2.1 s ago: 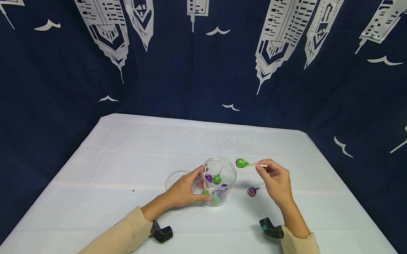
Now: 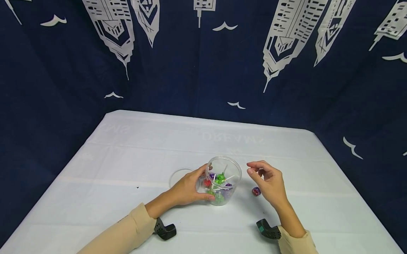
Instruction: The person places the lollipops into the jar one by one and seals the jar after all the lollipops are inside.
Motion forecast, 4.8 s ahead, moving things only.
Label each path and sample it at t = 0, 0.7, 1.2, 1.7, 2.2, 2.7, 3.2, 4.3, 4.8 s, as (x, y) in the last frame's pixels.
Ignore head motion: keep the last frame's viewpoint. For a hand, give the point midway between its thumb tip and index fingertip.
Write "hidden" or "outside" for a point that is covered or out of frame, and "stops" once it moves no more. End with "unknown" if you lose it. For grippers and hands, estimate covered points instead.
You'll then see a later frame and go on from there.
purple lollipop: (256, 191) (256, 191) (256, 191) (256, 191) (256, 191) (257, 190) (256, 188) (255, 179) (255, 171)
right hand: (252, 168) (260, 173) (266, 178) (270, 183) (269, 187) (269, 190) (268, 191) (270, 184) (270, 177)

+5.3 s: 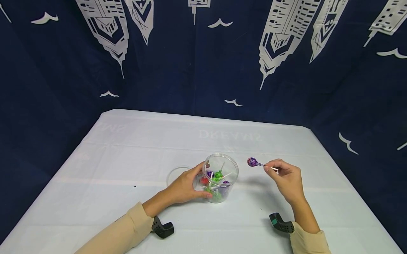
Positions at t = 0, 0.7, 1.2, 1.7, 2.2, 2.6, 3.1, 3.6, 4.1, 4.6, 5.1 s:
purple lollipop: (253, 162) (244, 159) (238, 160) (232, 163) hidden hidden hidden hidden hidden hidden hidden
clear round plastic jar lid: (180, 178) (180, 178) (180, 178) (180, 178) (180, 178) (180, 178) (180, 178) (180, 178) (180, 178) (183, 181) (181, 168)
left hand: (215, 179) (214, 179) (214, 179) (214, 178) (214, 179) (215, 178) (212, 174) (195, 174) (183, 179) (183, 181) (180, 167)
right hand: (269, 167) (261, 162) (255, 160) (247, 161) (245, 164) (240, 169) (226, 182) stops

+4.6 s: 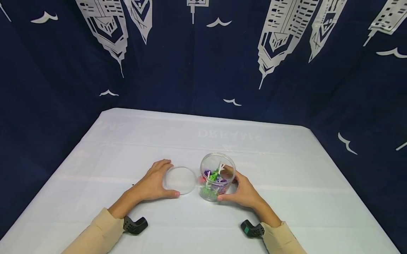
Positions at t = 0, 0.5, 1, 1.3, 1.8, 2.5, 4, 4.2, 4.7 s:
clear round plastic jar lid: (180, 180) (178, 166) (193, 166) (215, 169) (220, 167) stops
left hand: (181, 179) (178, 165) (192, 165) (211, 169) (218, 168) (219, 168) (215, 167) stops

